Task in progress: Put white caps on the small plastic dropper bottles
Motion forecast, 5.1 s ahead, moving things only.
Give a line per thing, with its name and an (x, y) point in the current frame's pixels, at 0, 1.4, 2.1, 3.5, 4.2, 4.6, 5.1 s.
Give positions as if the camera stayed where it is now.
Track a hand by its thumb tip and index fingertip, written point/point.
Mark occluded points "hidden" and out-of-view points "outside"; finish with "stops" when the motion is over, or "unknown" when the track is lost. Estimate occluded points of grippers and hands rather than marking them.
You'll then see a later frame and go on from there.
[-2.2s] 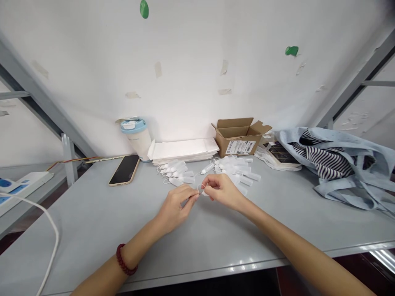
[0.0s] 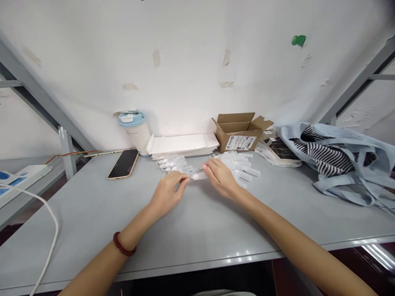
left hand: (187, 180)/(190, 183) (183, 175)/(183, 165) (185, 176)/(186, 179) (189, 178)/(187, 182) (189, 178)/(188, 182) (189, 175)/(189, 180) (190, 178)/(190, 186)
right hand: (205, 168)/(203, 173) (208, 174)/(197, 169) (208, 175)/(197, 173) (208, 179)/(195, 177) (206, 180)/(193, 180) (204, 178)/(194, 177) (205, 180)/(193, 181)

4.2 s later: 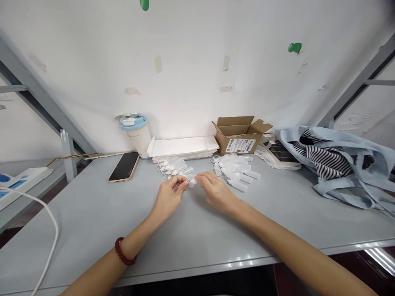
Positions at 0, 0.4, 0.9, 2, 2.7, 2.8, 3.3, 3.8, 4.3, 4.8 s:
small plastic dropper bottle with white cap: (196, 181) (196, 178) (196, 181) (196, 182) (204, 172) (198, 178) (175, 183) (177, 185) (177, 185) hidden
small plastic dropper bottle with white cap: hidden hidden hidden hidden hidden hidden hidden (226, 173) (226, 171) (212, 173)
left hand: (189, 180)/(188, 184) (189, 178)/(189, 182) (191, 181)/(190, 188) (190, 180)/(189, 188) (186, 174)/(187, 180) (189, 177)/(189, 184) (176, 170)/(175, 173) (175, 172)/(175, 168) (178, 174)/(179, 170) (191, 183)/(192, 172)
right hand: (206, 183)/(193, 182) (204, 180)/(194, 179) (206, 182)/(193, 183) (206, 182)/(195, 183) (208, 173)/(200, 173) (205, 178)/(197, 178) (219, 166)/(217, 167) (226, 176)/(229, 175) (227, 172)/(227, 173) (213, 172)/(211, 174)

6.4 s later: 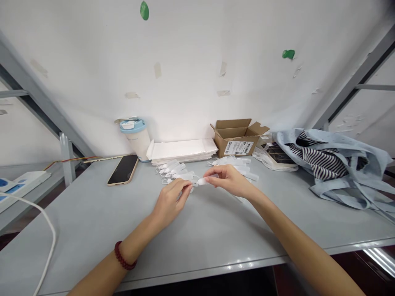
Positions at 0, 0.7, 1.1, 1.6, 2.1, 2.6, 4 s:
small plastic dropper bottle with white cap: (206, 180) (203, 182) (200, 183) (199, 181) (199, 183) (197, 184) (184, 188)
left hand: (190, 187)/(194, 188) (189, 189)/(193, 189) (187, 188)/(192, 188) (187, 186)/(192, 187) (189, 186)/(192, 192) (187, 185)/(190, 189) (177, 179)/(179, 178)
right hand: (207, 179)/(204, 182) (204, 181)/(202, 184) (199, 183)/(197, 184) (200, 184)/(199, 182) (199, 186)/(197, 185) (198, 186)/(198, 189) (220, 193)/(226, 193)

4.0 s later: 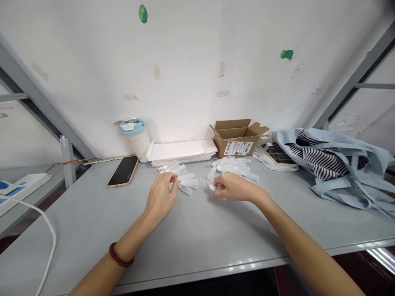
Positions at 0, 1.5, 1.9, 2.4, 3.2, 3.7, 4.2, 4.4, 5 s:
small plastic dropper bottle with white cap: (215, 187) (204, 191) stops
left hand: (177, 180)/(179, 179) (190, 188)/(195, 191) (190, 187)/(195, 190) (191, 187)/(195, 190) (192, 187)/(195, 191) (192, 187)/(195, 192) (192, 187)/(195, 193) (192, 187)/(195, 194) (194, 192)/(198, 198)
right hand: (221, 194)/(226, 194) (206, 193)/(216, 196) stops

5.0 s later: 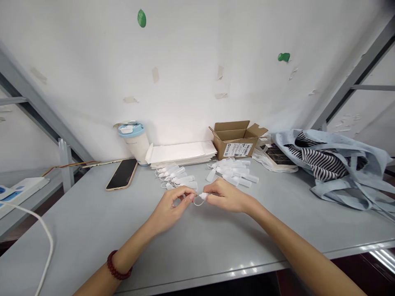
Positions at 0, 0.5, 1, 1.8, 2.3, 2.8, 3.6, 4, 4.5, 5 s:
small plastic dropper bottle with white cap: (205, 196) (204, 195) (203, 198) (203, 198) (203, 198) (202, 192) (199, 192) (174, 176) hidden hidden
small plastic dropper bottle with white cap: hidden hidden hidden hidden hidden hidden hidden (224, 171) (215, 169) (205, 177)
left hand: (193, 195)/(197, 201) (193, 195)/(197, 197) (193, 195)/(195, 202) (194, 199)/(197, 199) (193, 197)/(196, 202) (190, 193)/(193, 188) (188, 192)/(190, 197) (172, 178)/(171, 170) (180, 184)/(183, 175) (186, 186)/(189, 186)
right hand: (206, 198)/(217, 200) (206, 198)/(216, 201) (206, 203)/(214, 203) (205, 203)/(213, 202) (206, 203)/(214, 202) (205, 191)/(213, 197) (203, 186)/(207, 194) (225, 174)/(225, 171) (214, 169)/(212, 168) (206, 176)/(202, 177)

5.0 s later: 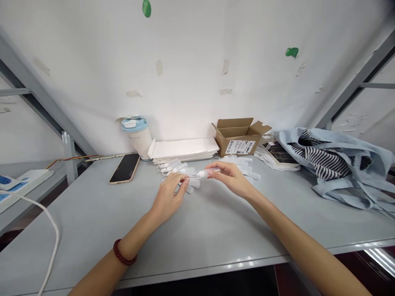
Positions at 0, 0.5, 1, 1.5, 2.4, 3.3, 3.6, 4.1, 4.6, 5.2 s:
small plastic dropper bottle with white cap: (207, 173) (209, 171) (207, 176) (207, 177) (207, 181) (203, 182) (204, 179) (202, 183) (202, 185) (173, 158)
left hand: (188, 181)/(192, 181) (188, 182)/(195, 180) (192, 186)/(196, 191) (192, 186)/(196, 191) (193, 190)/(198, 192) (190, 185)/(194, 187) (188, 181)/(191, 178) (188, 185)/(191, 191) (190, 188)/(192, 197) (165, 167)/(167, 164)
right hand: (209, 171)/(205, 172) (211, 169)/(207, 170) (208, 175)/(203, 176) (210, 174)/(205, 176) (210, 180)/(207, 183) (202, 185)/(201, 183) (202, 182)/(200, 179) (201, 187)/(199, 183) (200, 189)/(199, 187) (222, 174)/(222, 169)

